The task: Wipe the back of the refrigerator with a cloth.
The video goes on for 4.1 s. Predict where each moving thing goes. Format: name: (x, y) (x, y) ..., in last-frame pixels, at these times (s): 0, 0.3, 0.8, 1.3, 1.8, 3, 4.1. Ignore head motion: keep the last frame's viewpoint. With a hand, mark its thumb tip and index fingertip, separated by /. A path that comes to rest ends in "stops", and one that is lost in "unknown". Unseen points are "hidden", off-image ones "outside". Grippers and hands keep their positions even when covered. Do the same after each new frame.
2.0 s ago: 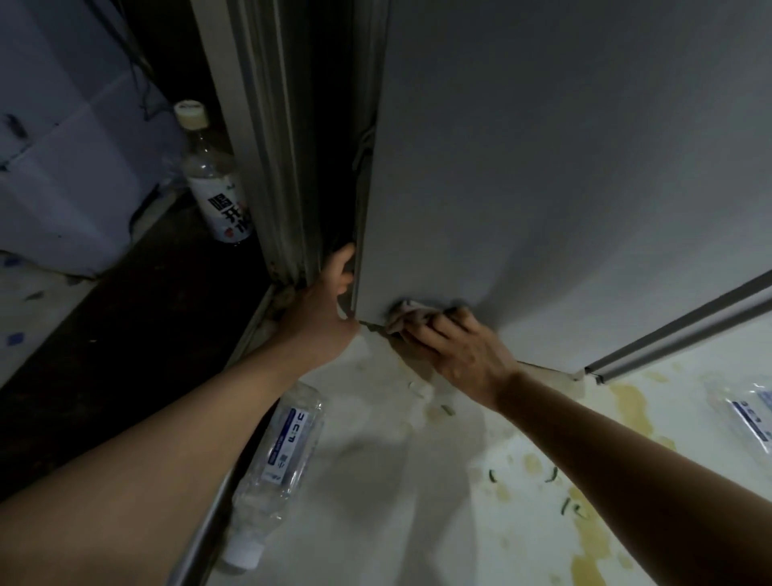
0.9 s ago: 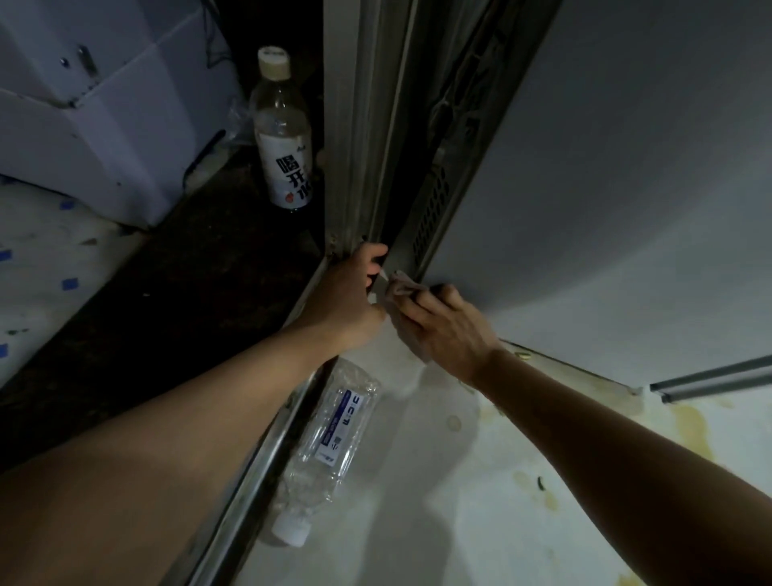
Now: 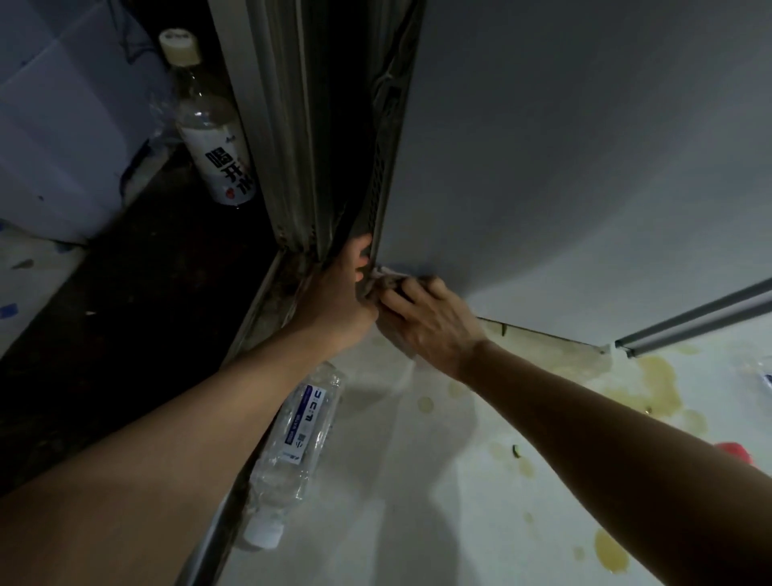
brownish-grey cloth: (388, 282) (458, 304) (496, 311) (548, 326) (620, 341) (629, 352) (685, 331)
left hand: (373, 304)/(376, 233) (381, 311)/(374, 232) (392, 309)/(371, 229) (477, 344)/(499, 314) (508, 330)/(565, 302) (656, 311)/(674, 299) outside
right hand: (412, 317)/(381, 303) (499, 334)/(455, 314) (531, 348)/(491, 320) (579, 365)/(540, 334) (642, 369)/(599, 334) (617, 346)/(649, 336) (665, 335)/(682, 326)

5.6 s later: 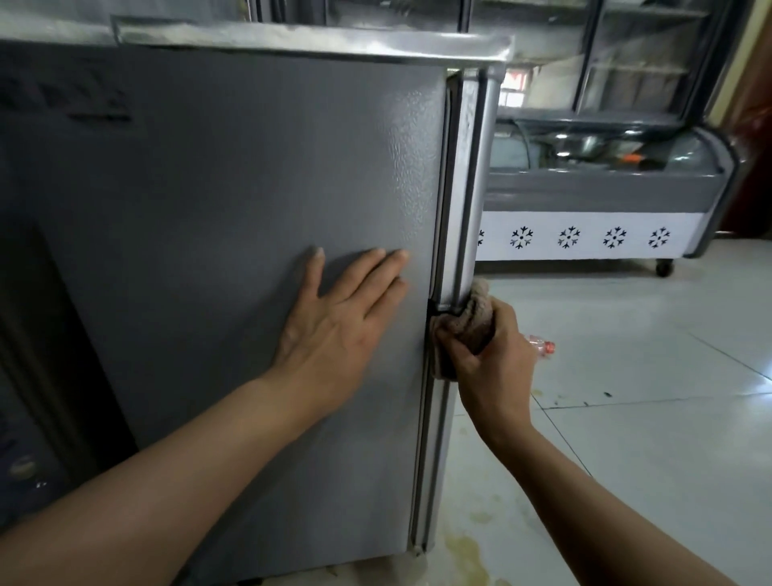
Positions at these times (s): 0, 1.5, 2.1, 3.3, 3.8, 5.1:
brownish-grey cloth: (464, 326) (483, 169) (484, 126) (479, 122) (471, 132) outside
left hand: (351, 334)/(389, 279) (354, 160)/(358, 70) (354, 161)/(352, 75) (353, 125)/(343, 76) (344, 111)/(346, 78) outside
right hand: (438, 324)/(470, 299) (460, 152)/(488, 135) (467, 87)/(487, 58) (465, 78)/(467, 58) (465, 63)/(461, 44) outside

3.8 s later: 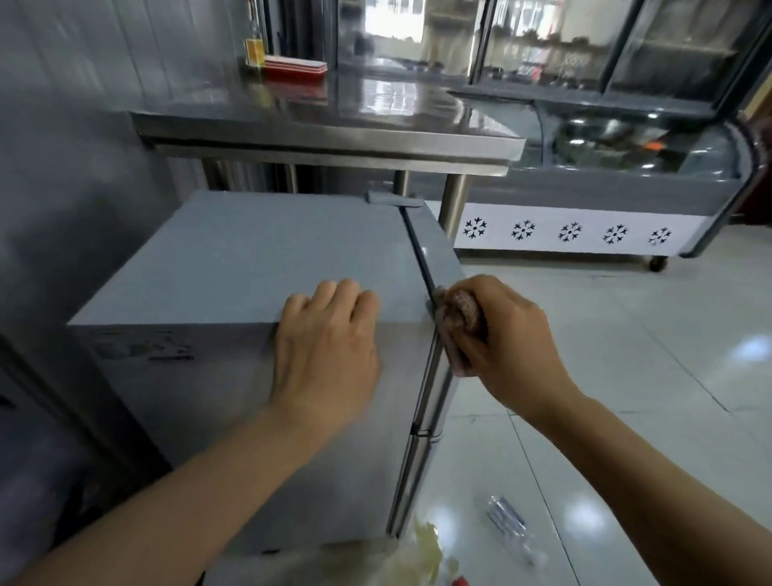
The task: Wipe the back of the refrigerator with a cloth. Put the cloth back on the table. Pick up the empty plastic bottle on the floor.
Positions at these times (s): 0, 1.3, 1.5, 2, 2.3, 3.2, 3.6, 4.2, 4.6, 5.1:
brownish-grey cloth: (458, 321) (463, 127) (441, 110) (424, 115) (437, 120) (437, 120) hidden hidden hidden hidden
left hand: (355, 349)/(358, 327) (372, 94)/(377, 83) (368, 93)/(373, 80) (355, 120)/(359, 104) (362, 92)/(364, 75) (160, 461)/(180, 389) outside outside outside outside
right hand: (452, 320)/(451, 302) (473, 73)/(481, 71) (447, 63)/(454, 64) (416, 117)/(438, 72) (429, 83)/(437, 46) (334, 419)/(323, 319) outside/(292, 573) outside outside outside

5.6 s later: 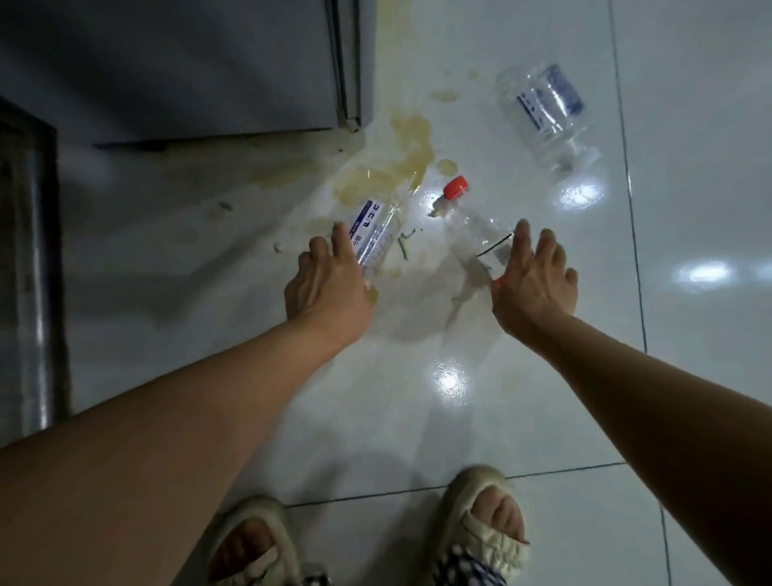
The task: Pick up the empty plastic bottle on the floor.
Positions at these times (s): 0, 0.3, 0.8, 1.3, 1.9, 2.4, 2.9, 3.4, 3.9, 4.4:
clear bottle with blue label and white cap: (369, 239) (405, 239) outside hidden hidden hidden outside outside outside outside
clear bottle with red cap and red-white label: (489, 244) (490, 248) outside hidden hidden outside outside outside outside outside
left hand: (362, 272)/(337, 217) (385, 273)/(368, 216) (702, 64)/outside unknown
right hand: (498, 287)/(527, 218) (512, 285)/(531, 225) outside unknown

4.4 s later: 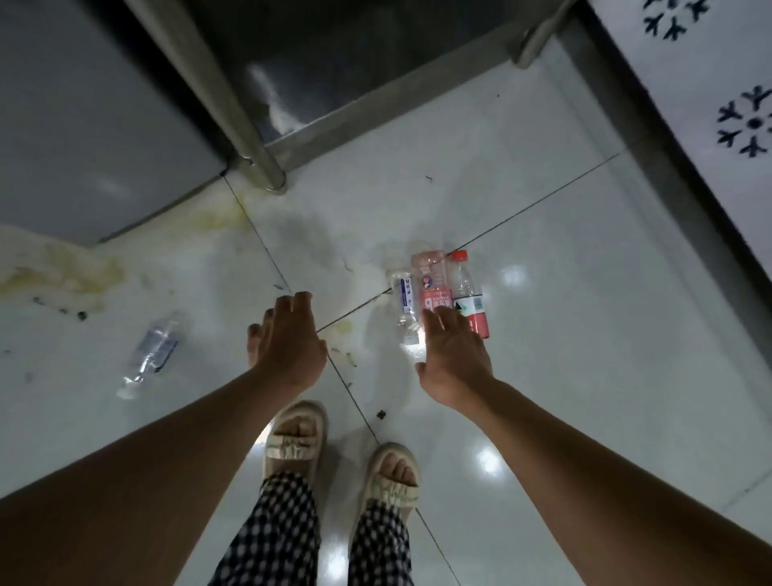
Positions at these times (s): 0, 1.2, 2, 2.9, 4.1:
clear bottle with red cap and red-white label: (468, 302) (468, 302) (468, 302) (467, 305) outside
crumpled clear bottle with blue label: (153, 353) (169, 341) (300, 325) (426, 302) (721, 264)
left hand: (323, 333)/(307, 290) (158, 375)/(135, 347) (288, 360)/(270, 325) (428, 330)/(414, 295) outside
right hand: (418, 362)/(424, 304) (225, 388)/(231, 352) (344, 396)/(368, 355) (464, 344)/(493, 320) outside

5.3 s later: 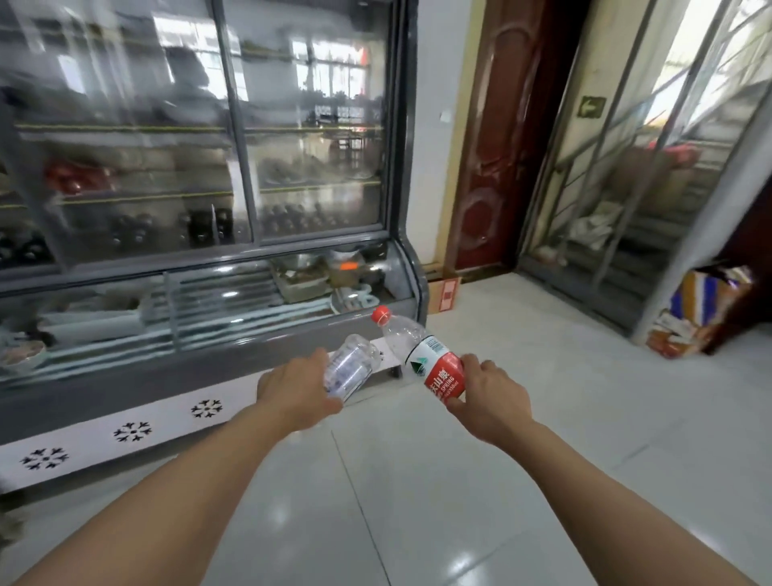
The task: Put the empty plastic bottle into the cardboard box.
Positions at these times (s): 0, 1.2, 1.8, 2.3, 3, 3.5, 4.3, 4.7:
clear bottle with red cap and red-white label: (427, 358) (670, 262) (643, 225) (615, 200) (558, 187) (521, 182) (470, 200) (454, 218)
crumpled clear bottle with blue label: (347, 370) (598, 268) (600, 234) (582, 208) (540, 197) (508, 192) (470, 209) (456, 228)
left hand: (339, 393)/(326, 359) (598, 277)/(588, 256) (602, 241)/(591, 230) (583, 213)/(573, 206) (544, 201)/(534, 196) (512, 194)/(502, 191) (477, 210)/(470, 213) (462, 226)/(457, 232)
right hand: (442, 390)/(461, 355) (668, 289)/(688, 274) (644, 243)/(651, 232) (617, 214)/(622, 206) (564, 196)/(564, 189) (528, 187)/(525, 182) (477, 200)/(469, 198) (460, 219)/(452, 218)

